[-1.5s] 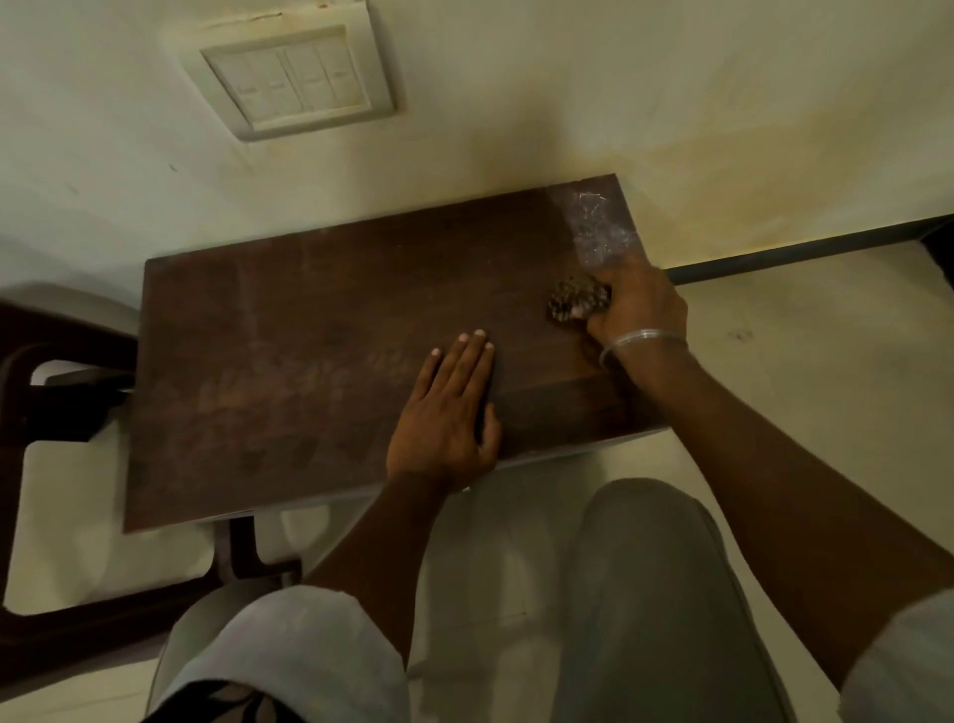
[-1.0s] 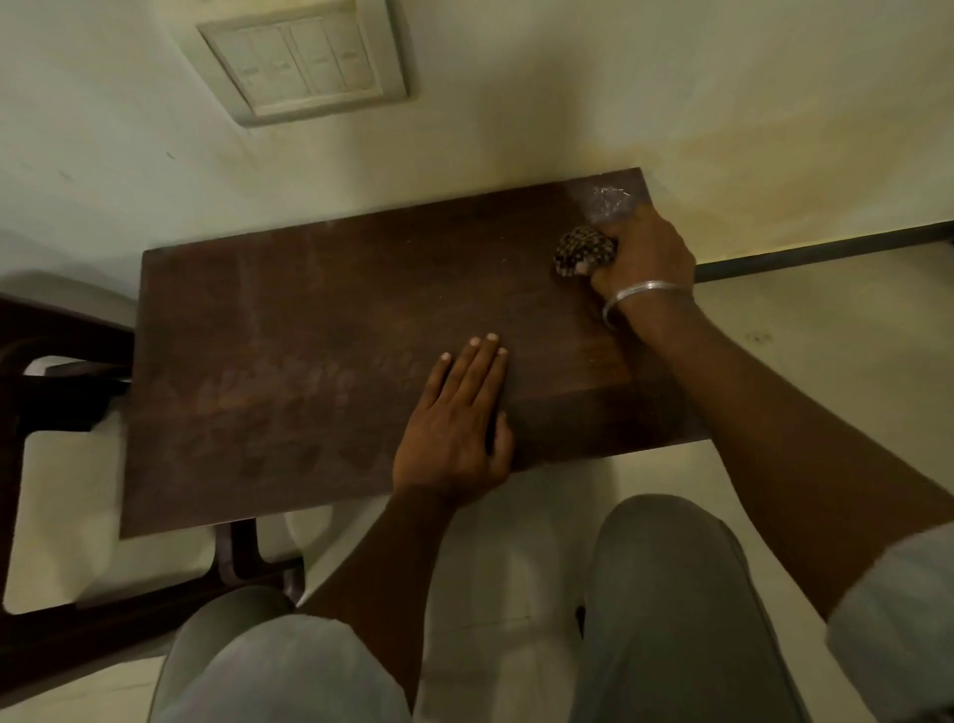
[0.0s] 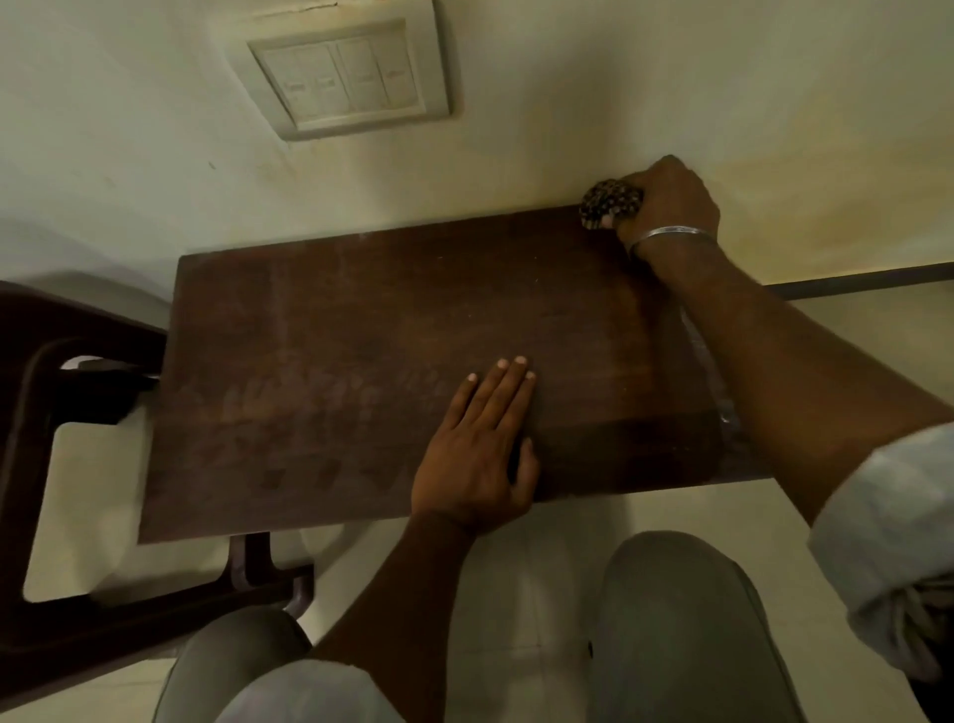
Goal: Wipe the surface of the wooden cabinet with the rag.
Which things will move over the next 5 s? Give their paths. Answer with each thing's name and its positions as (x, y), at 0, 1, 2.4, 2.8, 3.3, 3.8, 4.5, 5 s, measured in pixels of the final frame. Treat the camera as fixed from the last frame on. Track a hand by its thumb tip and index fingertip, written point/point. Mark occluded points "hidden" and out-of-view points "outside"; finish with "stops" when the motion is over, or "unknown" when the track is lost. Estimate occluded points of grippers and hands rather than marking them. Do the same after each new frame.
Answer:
dark checkered rag: (611, 203) (653, 234) (674, 348) (684, 391) (699, 464) (728, 438) (682, 227) (690, 253)
right hand: (598, 221)/(615, 192) (646, 251)/(666, 213) (665, 367)/(672, 320) (678, 407)/(682, 361) (705, 485)/(697, 440) (732, 457)/(735, 408) (675, 245)/(694, 208) (691, 266)/(705, 232)

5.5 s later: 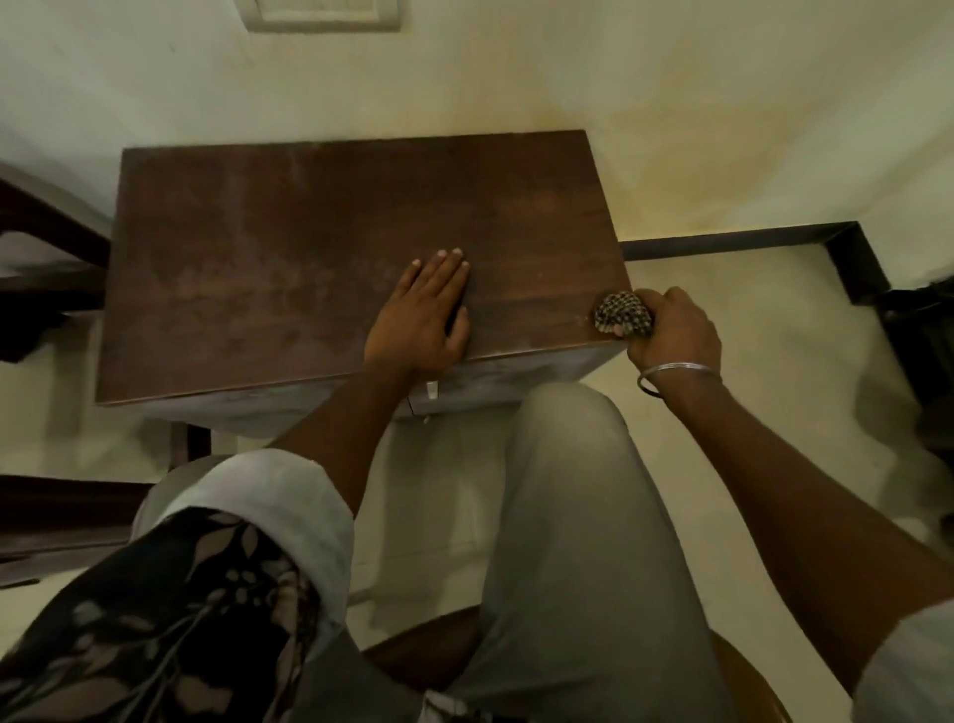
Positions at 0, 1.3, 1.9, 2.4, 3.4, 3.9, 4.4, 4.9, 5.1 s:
dark checkered rag: (622, 313) (94, 365) (279, 238) (170, 196) (187, 399) (394, 376) (365, 405) (377, 409) (374, 409)
left hand: (464, 315)/(461, 274) (62, 318)/(114, 308) (86, 272)/(95, 259) (103, 277)/(97, 261) (98, 344)/(128, 335) (296, 343)/(258, 298) (331, 356)/(283, 302) (336, 359)/(288, 303) (331, 355)/(282, 297)
right hand: (632, 333)/(633, 305) (110, 395)/(100, 342) (297, 259)/(298, 220) (195, 217)/(187, 180) (219, 409)/(187, 380) (419, 401)/(411, 359) (369, 426)/(384, 405) (363, 432)/(386, 408) (361, 437)/(379, 413)

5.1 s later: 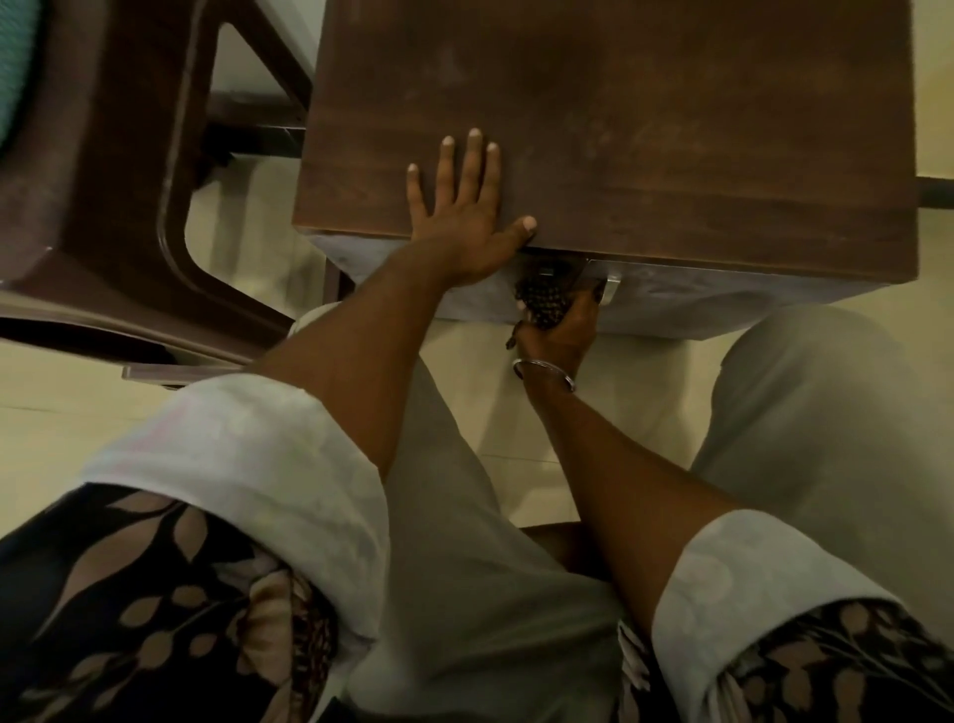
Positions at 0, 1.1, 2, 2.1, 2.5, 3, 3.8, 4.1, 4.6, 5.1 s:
dark checkered rag: (546, 295) (545, 289) (548, 282) (549, 280) (547, 277) (602, 318) (605, 289) (608, 283) stops
right hand: (525, 323)/(550, 302) (526, 311)/(550, 292) (530, 290)/(554, 279) (528, 299)/(554, 277) (532, 293)/(563, 269) (590, 329)/(607, 324) (576, 306)/(623, 286) (579, 301)/(626, 279) stops

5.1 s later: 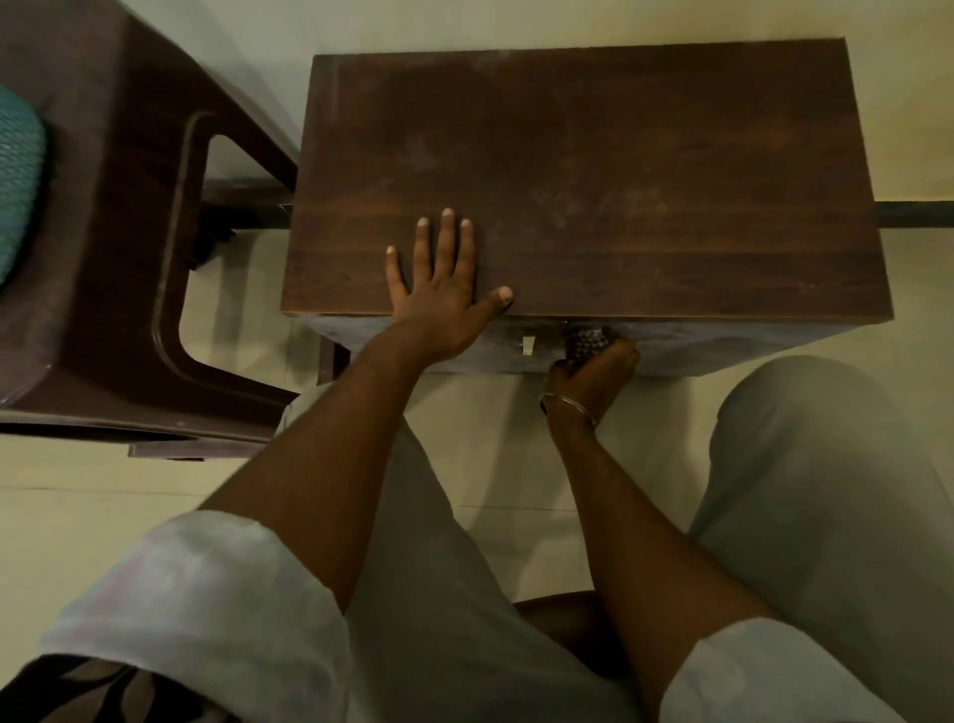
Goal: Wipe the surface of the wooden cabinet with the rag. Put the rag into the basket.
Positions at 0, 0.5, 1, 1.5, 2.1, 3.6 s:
dark checkered rag: (587, 343) (585, 345) (587, 346) (583, 351) (603, 327) outside
left hand: (507, 287)/(465, 219) (506, 287)/(463, 218) (507, 289)/(464, 218) (504, 287)/(462, 218) (503, 285)/(464, 220) outside
right hand: (564, 364)/(600, 341) (563, 364)/(600, 340) (566, 366)/(600, 346) (566, 364)/(599, 345) (570, 324)/(602, 325) outside

